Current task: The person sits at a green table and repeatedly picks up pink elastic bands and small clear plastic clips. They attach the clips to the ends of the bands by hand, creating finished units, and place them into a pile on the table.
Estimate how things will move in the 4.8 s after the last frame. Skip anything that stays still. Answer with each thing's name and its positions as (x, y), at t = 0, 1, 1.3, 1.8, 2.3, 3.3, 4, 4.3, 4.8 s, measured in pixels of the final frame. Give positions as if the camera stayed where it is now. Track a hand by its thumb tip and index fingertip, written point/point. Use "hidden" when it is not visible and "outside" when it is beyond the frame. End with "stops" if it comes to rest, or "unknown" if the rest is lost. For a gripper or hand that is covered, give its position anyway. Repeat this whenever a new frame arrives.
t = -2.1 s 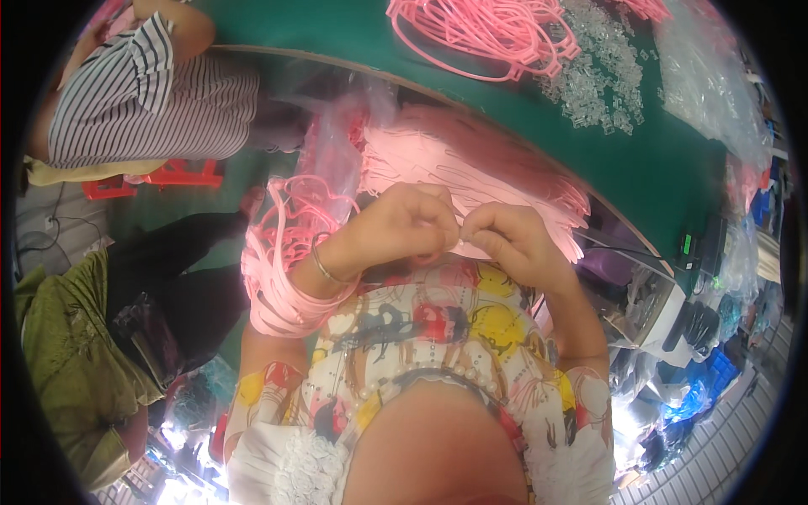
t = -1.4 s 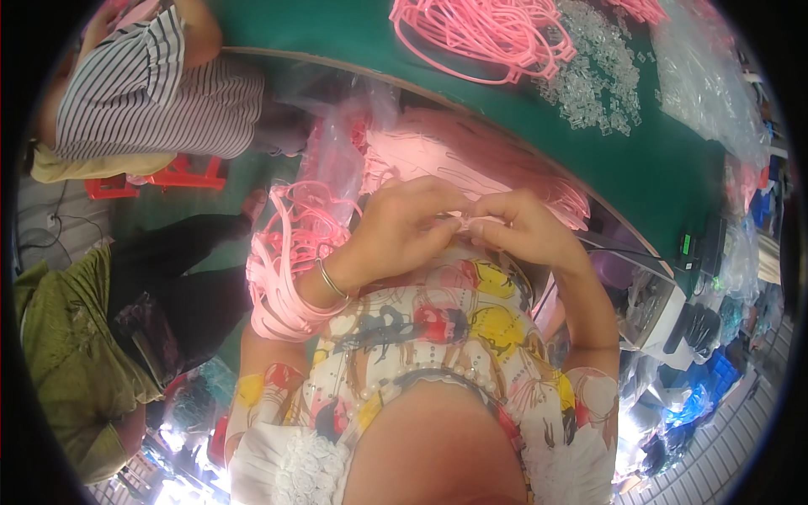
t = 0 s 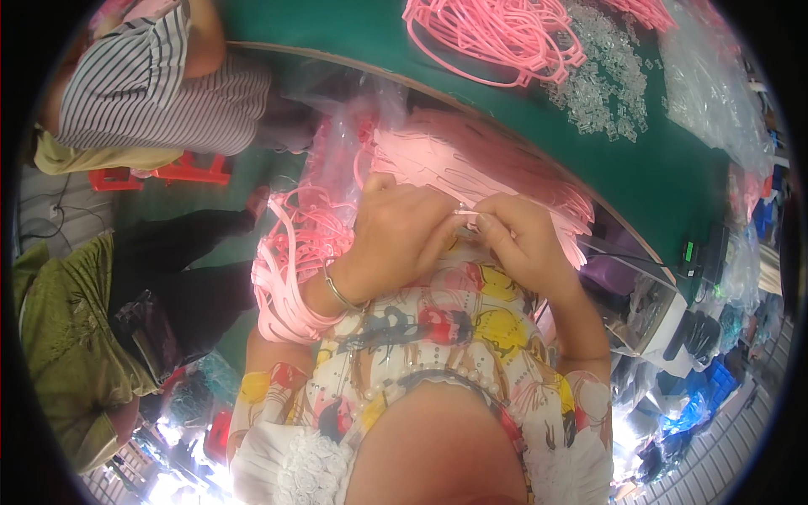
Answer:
pink elastic band: (465, 213) (463, 221) (475, 235) (472, 216) (473, 192) (491, 204) (497, 171) (496, 198) (524, 206)
small clear plastic clip: (463, 208) hidden hidden (458, 218) (461, 191) hidden hidden hidden hidden
left hand: (453, 219)/(450, 213) (447, 217)/(448, 216) (454, 230)/(451, 223) (452, 213)/(451, 234) (453, 194)/(454, 197) (360, 145)/(368, 134) (456, 152)/(474, 151) (479, 163)/(502, 156) (466, 168)/(487, 180)
right hand: (483, 221)/(481, 224) (473, 214)/(469, 233) (471, 213)/(473, 230) (473, 221)/(472, 220) (467, 199)/(469, 189) (654, 275)/(653, 269) (549, 245)/(575, 186) (497, 219)/(519, 174) (511, 233)/(547, 183)

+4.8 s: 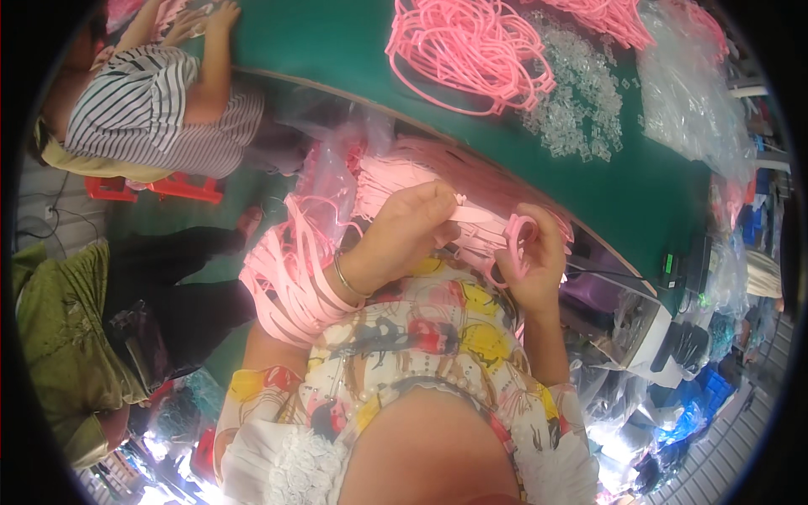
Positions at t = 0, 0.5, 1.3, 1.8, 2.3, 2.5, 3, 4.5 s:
pink elastic band: (496, 227) (486, 227) (463, 233) (465, 242) (472, 250) (475, 253) (483, 257) (494, 272)
bunch of looped pink bands: (292, 275) (292, 274) (293, 277) (282, 280) (286, 276) (288, 271) (293, 262) (356, 213)
left hand: (441, 193)/(462, 203) (447, 202)/(468, 212) (460, 213)/(451, 198) (434, 236)/(435, 238) (444, 246)/(446, 243) (450, 252)/(451, 248) (456, 249)/(455, 245) (543, 151)/(547, 137)
right hand: (486, 252)/(518, 204) (474, 250)/(497, 204) (453, 252)/(474, 200) (499, 276)/(493, 236) (501, 281)/(493, 247) (497, 265)/(491, 259) (507, 271)/(506, 267) (511, 283)/(512, 283)

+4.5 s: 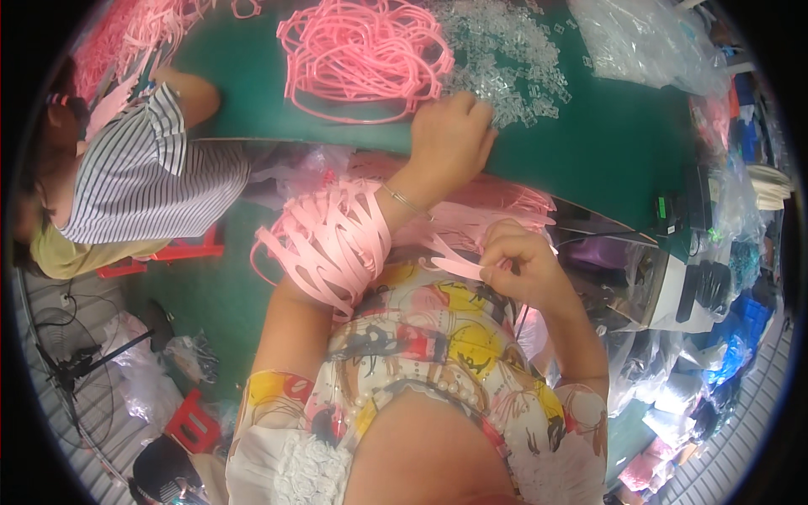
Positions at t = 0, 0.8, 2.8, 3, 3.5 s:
pink elastic band: (465, 266) (462, 266) (458, 271) (450, 278) (451, 260)
small clear plastic clip: hidden (489, 175) (452, 270) (446, 276) (450, 260)
bunch of looped pink bands: (326, 242) (303, 258) (293, 298) stops
left hand: (490, 130)/(488, 116) (479, 179)/(479, 168) (445, 279)/(448, 279) (439, 279)/(445, 286) (439, 259)/(448, 258)
right hand: (485, 274)/(486, 273) (483, 274)/(487, 271) (467, 272)/(464, 272) (460, 270)/(462, 268) (460, 262)/(466, 258)

